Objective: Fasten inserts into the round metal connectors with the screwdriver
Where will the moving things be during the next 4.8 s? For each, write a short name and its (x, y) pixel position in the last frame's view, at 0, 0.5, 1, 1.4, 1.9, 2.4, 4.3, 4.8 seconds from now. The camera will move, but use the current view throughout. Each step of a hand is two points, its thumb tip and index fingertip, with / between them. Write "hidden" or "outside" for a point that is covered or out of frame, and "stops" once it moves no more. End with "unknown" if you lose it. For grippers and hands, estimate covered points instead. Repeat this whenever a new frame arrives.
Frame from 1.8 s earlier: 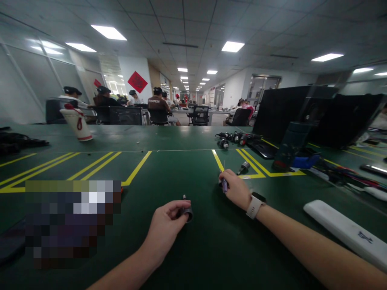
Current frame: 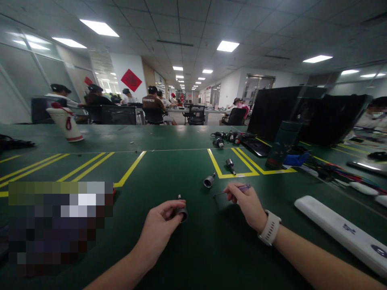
round metal connector: (182, 214) (182, 214) (182, 215) (182, 214) (182, 214) (182, 214) (187, 234) (184, 235)
purple-handled screwdriver: (237, 189) (233, 193) (232, 194) (231, 201) (234, 204) (232, 209) (225, 260) (224, 262)
small black insert: (213, 198) (213, 198) (211, 204) (209, 210) (208, 217) (205, 222) hidden hidden
left hand: (185, 214)/(187, 203) (184, 213)/(187, 203) (184, 214)/(186, 204) (184, 214)/(187, 204) (184, 215)/(187, 204) (184, 214)/(187, 204) (191, 237)/(192, 225) (190, 237)/(192, 225)
right hand: (226, 183)/(224, 193) (222, 187)/(219, 197) (221, 189)/(221, 201) (215, 196)/(218, 212) (218, 196)/(216, 217) (213, 209)/(209, 220) (209, 278)/(192, 279) (208, 273)/(190, 276)

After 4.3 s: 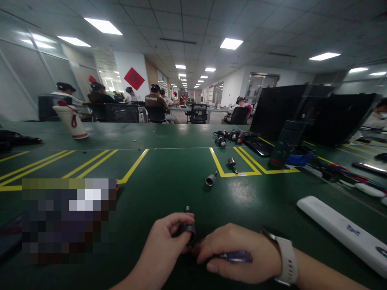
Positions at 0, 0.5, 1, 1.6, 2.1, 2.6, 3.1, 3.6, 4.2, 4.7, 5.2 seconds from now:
round metal connector: (189, 230) (187, 231) (187, 230) (189, 232) (183, 217) (180, 213) (182, 215) (182, 217) (186, 221) (188, 223) (187, 219)
purple-handled screwdriver: (227, 256) (225, 258) (228, 250) (227, 250) (228, 271) (228, 275) (232, 273) (232, 267) (226, 226) (225, 224) (226, 222)
small black insert: hidden hidden (197, 240) hidden hidden hidden (192, 224) (192, 230) (194, 227) (196, 228) (195, 224)
left hand: (193, 233)/(194, 222) (192, 233)/(194, 221) (192, 232)/(194, 221) (192, 234)/(196, 223) (184, 218)/(189, 204) (180, 217)/(186, 202) (184, 216)/(185, 201) (185, 217)/(185, 204) (189, 221)/(190, 207) (189, 222)/(192, 208) (186, 218)/(188, 205)
right hand: (211, 273)/(194, 273) (209, 268)/(192, 270) (213, 254)/(195, 258) (212, 254)/(197, 262) (207, 258)/(192, 258) (205, 258)/(192, 252) (210, 251)/(195, 248) (220, 265)/(202, 264) (207, 227)/(203, 231) (205, 227)/(201, 229) (206, 222)/(203, 225)

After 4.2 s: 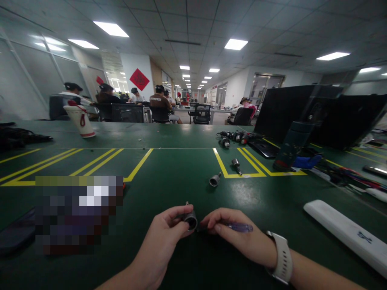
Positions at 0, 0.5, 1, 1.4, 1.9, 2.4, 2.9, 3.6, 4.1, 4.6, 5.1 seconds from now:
round metal connector: (190, 221) (192, 222) (191, 218) (190, 216) (193, 219) (194, 222) (194, 225) stops
purple-handled screwdriver: (231, 227) (230, 225) (231, 223) (236, 230) (232, 244) (230, 254) (226, 262) (231, 277) hidden hidden hidden
left hand: (193, 221)/(195, 206) (194, 221)/(197, 208) (190, 218)/(192, 205) (194, 218)/(192, 204) (197, 220)/(196, 206) (198, 224)/(200, 210) (194, 223)/(202, 214) (195, 228)/(207, 218) (195, 225)/(207, 218) (192, 224)/(203, 216) (193, 224)/(202, 214)
right hand: (212, 227)/(207, 231) (209, 227)/(206, 228) (211, 222)/(207, 224) (218, 224)/(212, 227) (216, 234)/(204, 235) (211, 238)/(198, 238) (211, 242)/(197, 244) (212, 251)/(200, 262) (202, 258)/(198, 269) stops

